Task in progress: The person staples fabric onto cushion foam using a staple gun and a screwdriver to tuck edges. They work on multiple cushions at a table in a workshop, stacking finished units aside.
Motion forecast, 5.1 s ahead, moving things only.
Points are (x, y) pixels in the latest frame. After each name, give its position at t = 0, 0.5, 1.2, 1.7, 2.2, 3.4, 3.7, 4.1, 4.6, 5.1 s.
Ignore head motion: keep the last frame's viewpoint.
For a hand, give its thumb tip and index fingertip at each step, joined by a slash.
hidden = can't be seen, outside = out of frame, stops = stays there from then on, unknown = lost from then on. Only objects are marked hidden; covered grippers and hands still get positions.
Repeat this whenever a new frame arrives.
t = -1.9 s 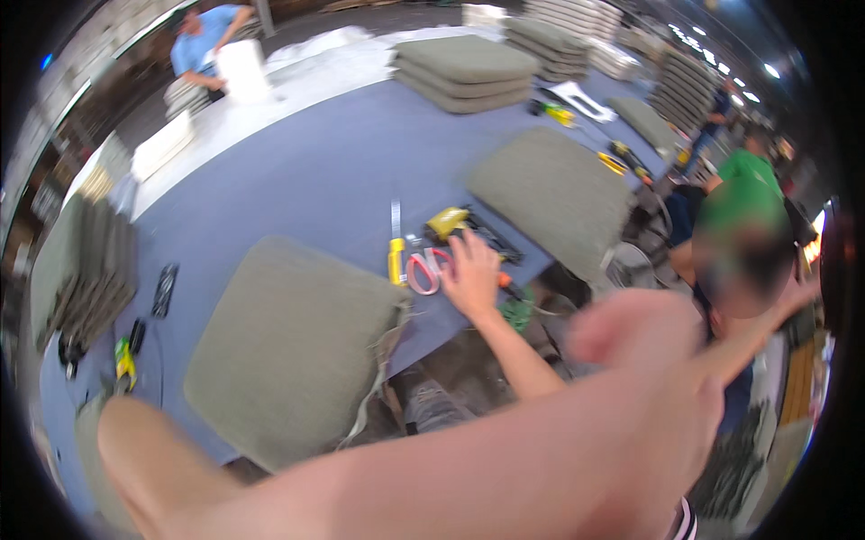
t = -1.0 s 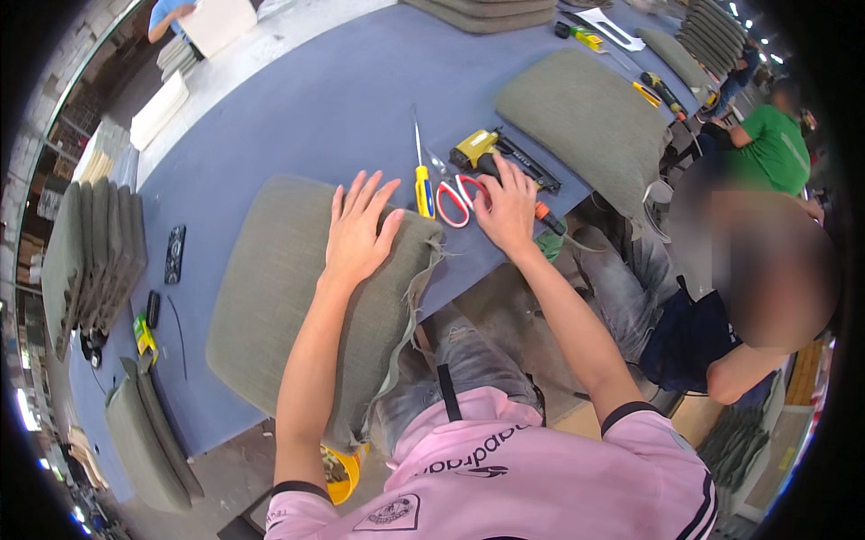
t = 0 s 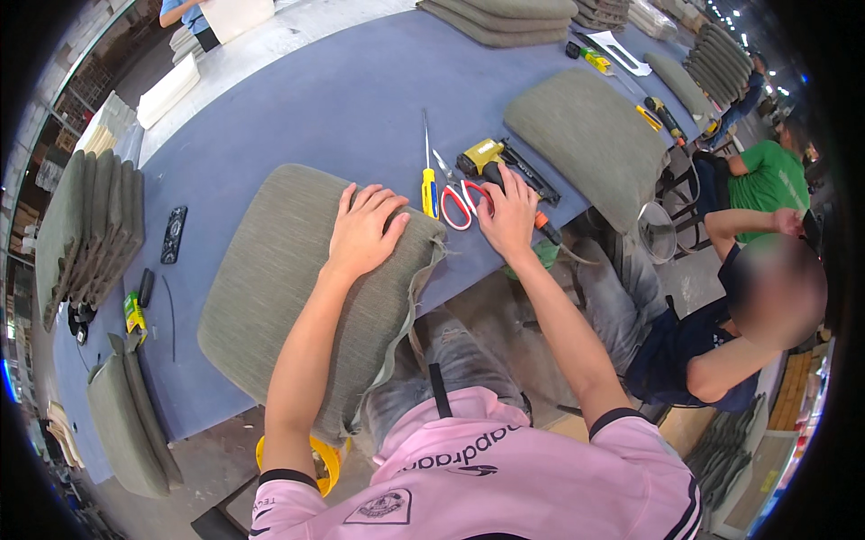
yellow-handled screwdriver: (428, 171) (428, 171) (468, 202) (443, 171) (438, 170) (435, 139) (416, 106) (452, 169) (453, 216) (429, 167)
left hand: (403, 217)/(401, 203) (402, 219)/(401, 203) (409, 218)/(406, 203) (411, 217)/(407, 202) (412, 217)/(407, 202) (412, 217)/(407, 202) (413, 220)/(408, 204) (400, 209)/(400, 189) (344, 191)/(347, 181) (351, 191)/(358, 186)
right hand: (485, 201)/(487, 187) (441, 198)/(453, 190) (485, 223)/(491, 200) (456, 189)/(461, 166) (452, 188)/(456, 165) (459, 151)/(450, 133) (437, 110)/(431, 95) (469, 186)/(476, 172) (469, 234)/(475, 214) (441, 180)/(449, 163)

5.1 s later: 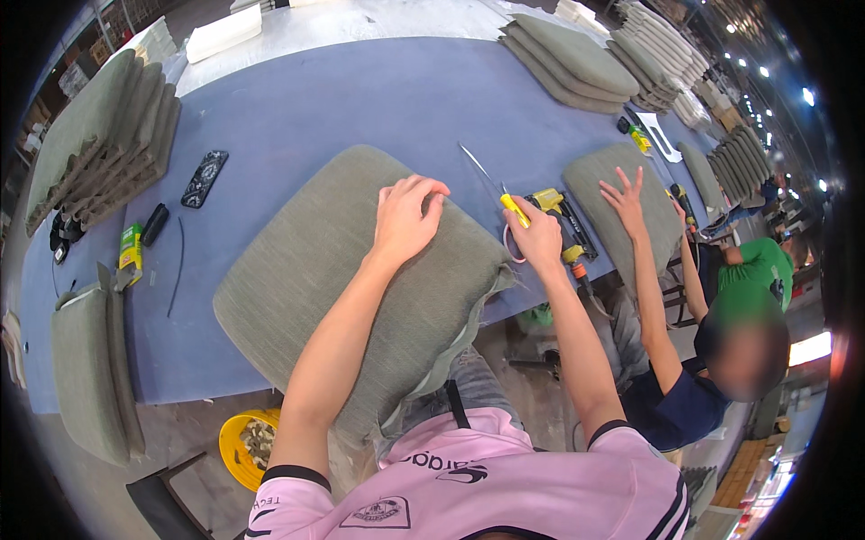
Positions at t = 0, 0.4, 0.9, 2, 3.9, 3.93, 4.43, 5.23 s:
yellow-handled screwdriver: (506, 198) (506, 199) (506, 195) (507, 193) (499, 278) stops
left hand: (437, 197)/(442, 195) (437, 199)/(442, 196) (438, 200)/(443, 198) (439, 200)/(444, 199) (433, 177)/(446, 175) (432, 177)/(445, 175) (423, 178)/(434, 177) (425, 183)/(429, 185)
right hand: (507, 212)/(514, 199) (508, 212)/(516, 199) (508, 210)/(516, 197) (510, 208)/(518, 195) (538, 324)/(502, 323) stops

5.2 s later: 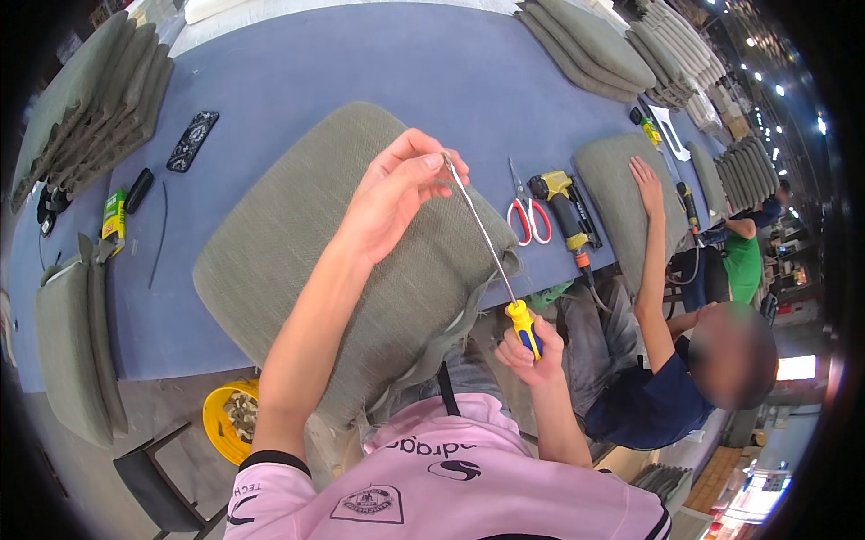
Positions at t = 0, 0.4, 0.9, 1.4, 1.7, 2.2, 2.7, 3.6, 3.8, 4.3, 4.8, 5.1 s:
left hand: (435, 155)/(437, 158) (443, 162)/(438, 170) (447, 163)/(440, 167) (441, 161)/(433, 164) (444, 165)/(436, 165) (457, 170)/(452, 172) (445, 158)/(451, 161) (446, 171)/(440, 174) (451, 169)/(451, 170) (459, 162)/(452, 140) stops
right hand: (541, 316)/(506, 311) (540, 321)/(506, 317) (538, 321)/(504, 315) (535, 323)/(506, 318) (531, 324)/(504, 321) (532, 327)/(499, 326) (538, 323)/(502, 324) (530, 329)/(496, 330) (531, 329)/(497, 329) (532, 321)/(498, 323) (518, 326)/(488, 331) (513, 330)/(480, 337)

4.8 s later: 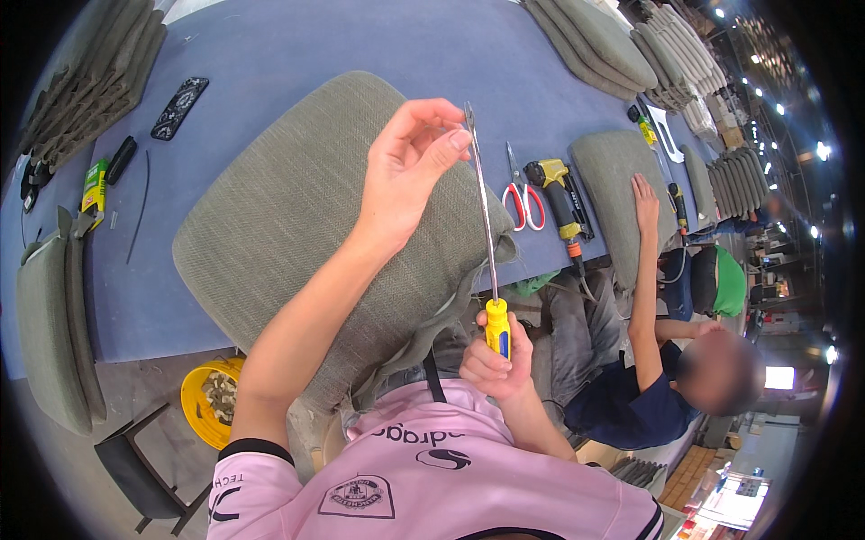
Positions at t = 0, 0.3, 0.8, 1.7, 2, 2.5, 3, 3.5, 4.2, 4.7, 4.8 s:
yellow-handled screwdriver: (488, 240) (484, 245) (493, 232) (484, 253) (490, 256) (501, 269) (524, 270) (510, 107) stops
left hand: (465, 138)/(459, 116) (463, 141)/(456, 118) (452, 130)/(429, 98) (434, 122)/(438, 121) (439, 136)/(440, 145) (450, 159)/(449, 166) (437, 144)/(437, 151) (502, 270)/(502, 262) (500, 283)/(502, 282) (505, 288)/(506, 279) (512, 289)/(517, 278)
right hand: (511, 313)/(481, 317) (505, 317)/(473, 323) (498, 320)/(517, 295) (494, 314)/(517, 288) (507, 313)/(530, 288) (523, 322)/(543, 296) (536, 317)/(549, 297) (517, 277)/(533, 252) (507, 299)/(519, 291) (508, 295)/(517, 290) (513, 294)/(515, 289)

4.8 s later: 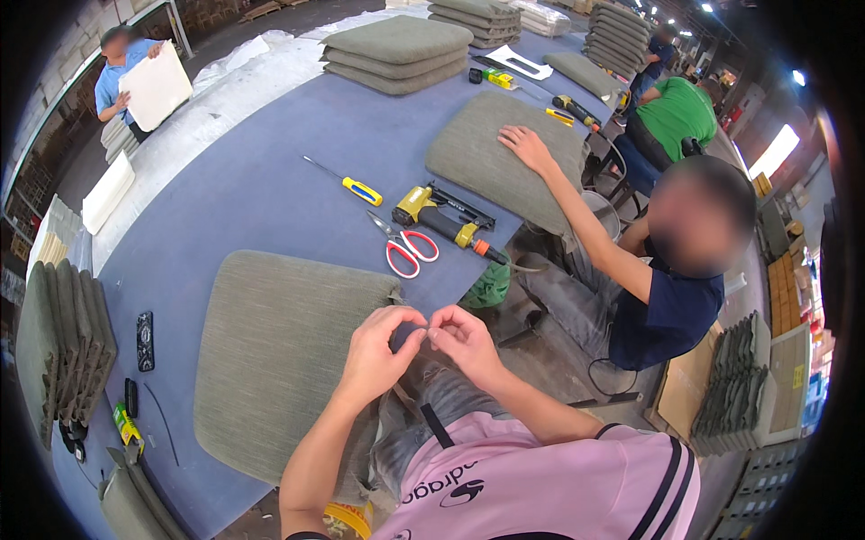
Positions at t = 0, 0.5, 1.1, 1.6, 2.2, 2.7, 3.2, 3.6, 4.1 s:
yellow and black pneumatic staple gun: (441, 215) (441, 215) (441, 215) (441, 215) (441, 215) (441, 215) (441, 215) (435, 213) (484, 304)
left hand: (419, 333)/(417, 322) (420, 339)/(419, 328) (416, 339)/(415, 332) (418, 342)/(418, 331) (419, 348)/(420, 335) (416, 351)/(417, 341) (371, 311)/(359, 310) (405, 343)/(392, 346) (405, 319)/(381, 328)
right hand: (430, 333)/(430, 328) (432, 329)/(427, 332) (432, 329)/(425, 334) (429, 334)/(425, 332) (430, 345)/(427, 335) (449, 322)/(445, 326) (453, 287)/(452, 279) (432, 235)/(433, 197) (482, 331)/(470, 321)

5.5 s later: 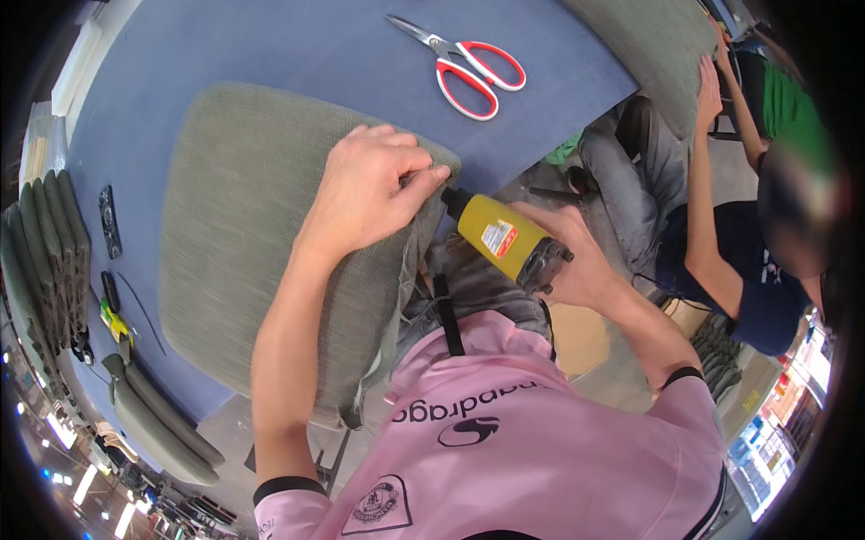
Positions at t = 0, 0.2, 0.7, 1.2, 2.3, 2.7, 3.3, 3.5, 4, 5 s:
yellow and black pneumatic staple gun: (506, 240) (510, 238) (503, 232) (528, 255) (502, 267) (500, 252) (491, 266) (487, 258) (482, 272) (476, 302)
left hand: (441, 176)/(399, 180) (442, 175)/(396, 179) (447, 181)/(404, 188) (434, 202)/(395, 207) (414, 209)/(377, 209) (425, 204)/(389, 204) (407, 227)/(375, 222) (413, 219)/(385, 218) (401, 236)/(366, 231) (409, 244)/(376, 242)
right hand: (507, 275)/(501, 218) (510, 270)/(507, 212) (515, 272)/(505, 209) (520, 263)/(514, 220) (495, 270)/(492, 232) (492, 249)/(498, 221) (486, 281)/(488, 230) (479, 276)/(481, 225) (483, 288)/(486, 232) (474, 308)/(474, 265)

